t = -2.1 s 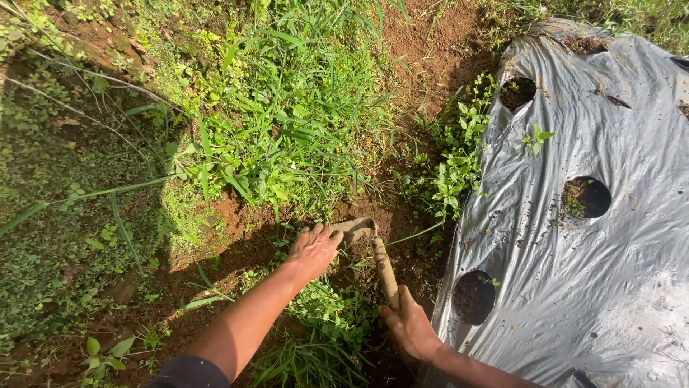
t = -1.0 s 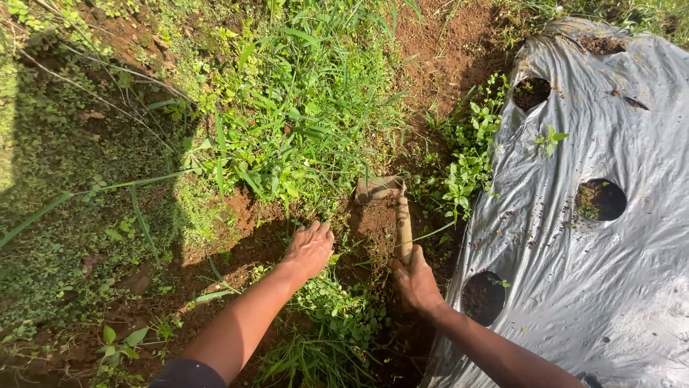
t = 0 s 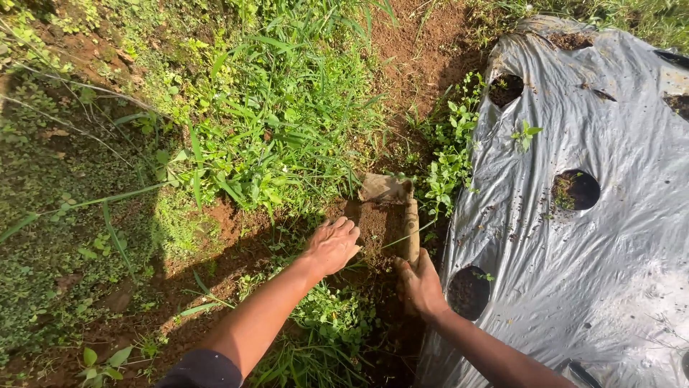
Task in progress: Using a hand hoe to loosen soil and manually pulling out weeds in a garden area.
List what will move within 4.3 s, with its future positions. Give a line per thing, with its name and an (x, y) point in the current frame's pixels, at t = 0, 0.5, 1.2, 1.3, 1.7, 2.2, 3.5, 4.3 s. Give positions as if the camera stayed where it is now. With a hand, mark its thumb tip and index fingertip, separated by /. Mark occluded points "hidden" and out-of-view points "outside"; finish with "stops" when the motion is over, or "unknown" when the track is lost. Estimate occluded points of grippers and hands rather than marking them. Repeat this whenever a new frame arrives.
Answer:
hand hoe with wooden handle: (410, 219) (413, 207) (415, 211) (415, 214) (390, 246) (391, 254) (361, 276) (395, 230)
left hand: (358, 245)/(356, 229) (376, 237)/(383, 214) (369, 240)/(382, 218) (369, 239)/(384, 218) (351, 256)/(368, 247) (352, 253)/(364, 250) (323, 285)/(310, 294) (259, 274)/(258, 266)
right hand: (399, 259)/(402, 256) (407, 228)/(404, 240) (404, 238)/(401, 249) (403, 242)/(400, 252) (396, 279)/(390, 274) (385, 286)/(383, 289) (358, 316)/(368, 311) (377, 265)/(398, 254)

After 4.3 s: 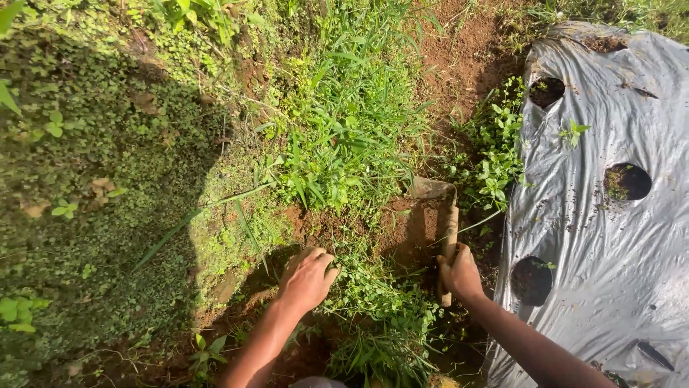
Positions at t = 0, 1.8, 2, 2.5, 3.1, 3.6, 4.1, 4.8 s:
bunch of green weeds: (307, 172) (308, 170) (313, 174) (333, 189) (362, 277) stops
left hand: (337, 268)/(331, 262) (302, 218)/(301, 202) (297, 214)/(298, 202) (289, 219)/(291, 209) (289, 225)/(293, 223) (284, 226)/(292, 220) (294, 244)/(296, 241) (296, 227)/(294, 223)
right hand: (435, 259)/(453, 249) (333, 202)/(339, 204) (338, 203)/(340, 201) (337, 218)/(351, 223) (333, 185)/(305, 177) (330, 211)/(315, 210) (315, 215)/(319, 212) (284, 190)/(297, 182)

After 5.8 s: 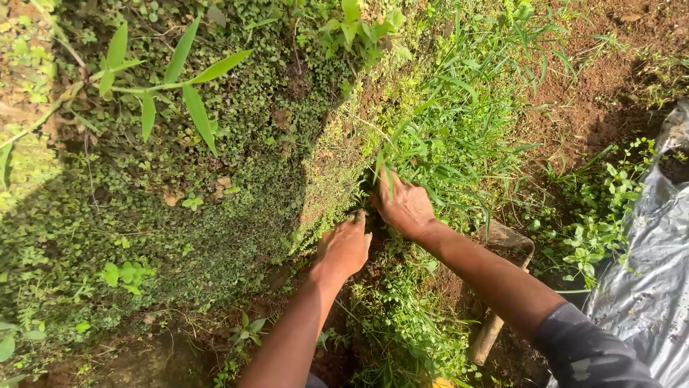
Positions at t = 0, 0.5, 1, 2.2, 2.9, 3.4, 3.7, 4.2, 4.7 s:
left hand: (366, 232)/(360, 215) (366, 234)/(361, 220) (360, 235)/(359, 218) (383, 237)/(381, 210) (382, 237)/(377, 211) (382, 238)/(379, 215) (384, 236)/(380, 215) (382, 240)/(378, 215) (379, 243)/(376, 217)
right hand: (373, 192)/(384, 171) (405, 218)/(397, 207) (416, 218)/(398, 199) (425, 209)/(428, 197) (398, 200)/(393, 187) (428, 261)/(427, 258) (427, 223)/(410, 218) (411, 225)/(419, 210) (404, 213)/(408, 220)

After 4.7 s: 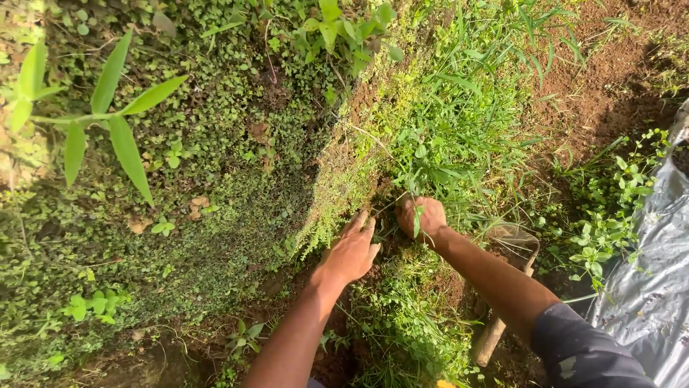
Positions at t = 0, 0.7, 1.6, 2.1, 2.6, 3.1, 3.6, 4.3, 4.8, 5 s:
left hand: (375, 245)/(372, 219) (382, 255)/(382, 234) (363, 274)/(375, 274) (361, 270)/(374, 278) (357, 271)/(374, 268) (366, 274)/(376, 263) (363, 275)/(374, 265) (361, 274)/(375, 262) (371, 283)/(391, 266) (372, 278)/(394, 253)
right hand: (402, 211)/(407, 217) (416, 264)/(427, 270) (402, 241)/(388, 231) (406, 243)/(388, 236) (400, 249)/(409, 241) (400, 275)/(401, 271) (408, 249)/(413, 238) (418, 248)/(425, 251) (404, 311)/(407, 305) (416, 254)/(430, 237)

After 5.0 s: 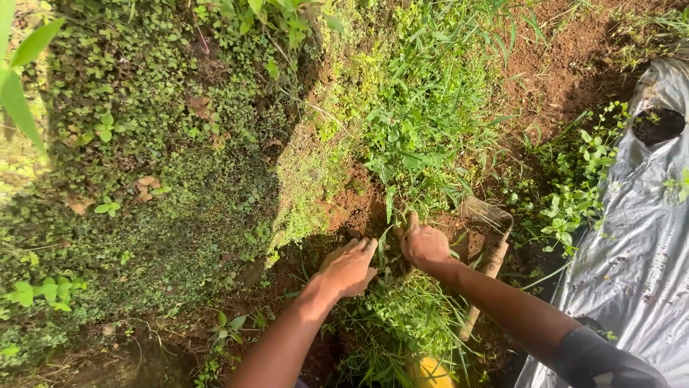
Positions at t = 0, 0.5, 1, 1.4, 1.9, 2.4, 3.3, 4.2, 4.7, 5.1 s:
hand hoe with wooden handle: (494, 259) (494, 259) (494, 259) (494, 259) (501, 254) (477, 235) (474, 230) (469, 225) (462, 237) (460, 263)
left hand: (353, 264)/(375, 238) (380, 249)/(387, 233) (369, 288)/(399, 263) (403, 278)/(410, 246) (422, 282)/(424, 249) (381, 298)/(412, 285) (385, 295)/(415, 282) (397, 295)/(416, 277) (418, 285)/(427, 257) (415, 285)/(436, 252)
right hand: (396, 238)/(410, 220) (404, 235)/(411, 238) (420, 275)/(428, 251) (500, 260)/(507, 263) (484, 266)/(485, 275) (457, 262)/(462, 258) (457, 261)/(462, 256) (445, 259)/(449, 259) (447, 280)/(449, 275) (446, 307)/(449, 297)

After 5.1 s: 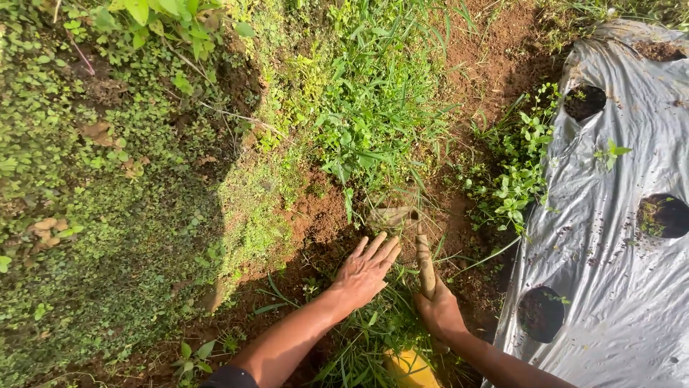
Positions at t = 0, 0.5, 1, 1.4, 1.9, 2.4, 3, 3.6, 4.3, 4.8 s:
hand hoe with wooden handle: (423, 253) (438, 241) (431, 223) (427, 223) (421, 211) (401, 233) (413, 257) (421, 231) (429, 219) (420, 210)
left hand: (384, 280)/(399, 246) (384, 290)/(375, 267) (376, 299)/(373, 285) (381, 291)/(374, 282) (375, 295)/(374, 281) (381, 287)/(376, 274) (384, 289)/(375, 266) (380, 252)/(376, 241) (345, 227)/(349, 225) (352, 252)/(354, 251)
right hand: (416, 297)/(418, 287) (422, 283)/(424, 275) (415, 265)/(420, 265) (412, 261)/(416, 259) (409, 254)/(412, 244) (402, 273)/(400, 269) (408, 299)/(416, 279) (413, 272)/(417, 272) (412, 257)/(420, 253) (406, 250)/(413, 242)

